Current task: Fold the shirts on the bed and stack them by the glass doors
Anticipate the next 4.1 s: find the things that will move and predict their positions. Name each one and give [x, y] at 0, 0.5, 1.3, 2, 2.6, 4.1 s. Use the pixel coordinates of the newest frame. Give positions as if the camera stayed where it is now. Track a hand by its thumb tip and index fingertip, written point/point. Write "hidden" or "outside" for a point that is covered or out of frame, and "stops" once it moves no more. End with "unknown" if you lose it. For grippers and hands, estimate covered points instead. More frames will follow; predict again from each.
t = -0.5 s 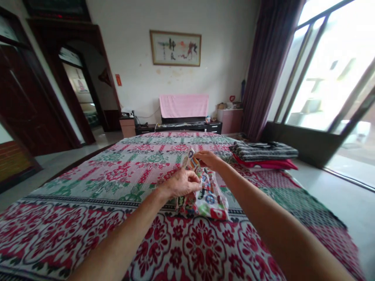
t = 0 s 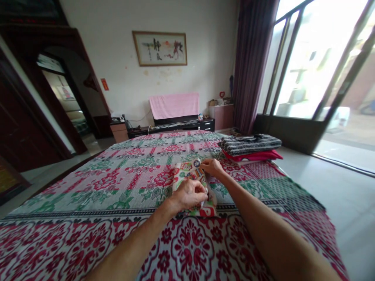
colorful cartoon-print white shirt: [192, 181] [190, 185] [177, 174] [176, 180] [179, 191] [259, 164]
left hand: [206, 197]/[206, 197] [209, 213]/[204, 205] [167, 169]/[168, 175] [148, 170]/[147, 171] [153, 188]/[154, 185] [230, 159]/[231, 155]

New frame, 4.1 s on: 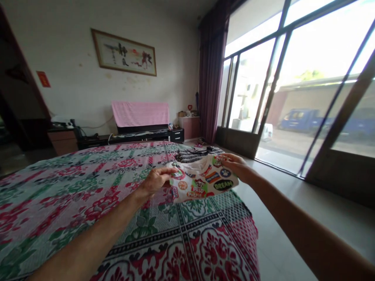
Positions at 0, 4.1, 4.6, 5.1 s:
colorful cartoon-print white shirt: [202, 178] [201, 155] stops
black smartphone: hidden [257, 237] [300, 257] [347, 279]
right hand: [218, 160]/[218, 156] outside/[268, 231] unknown

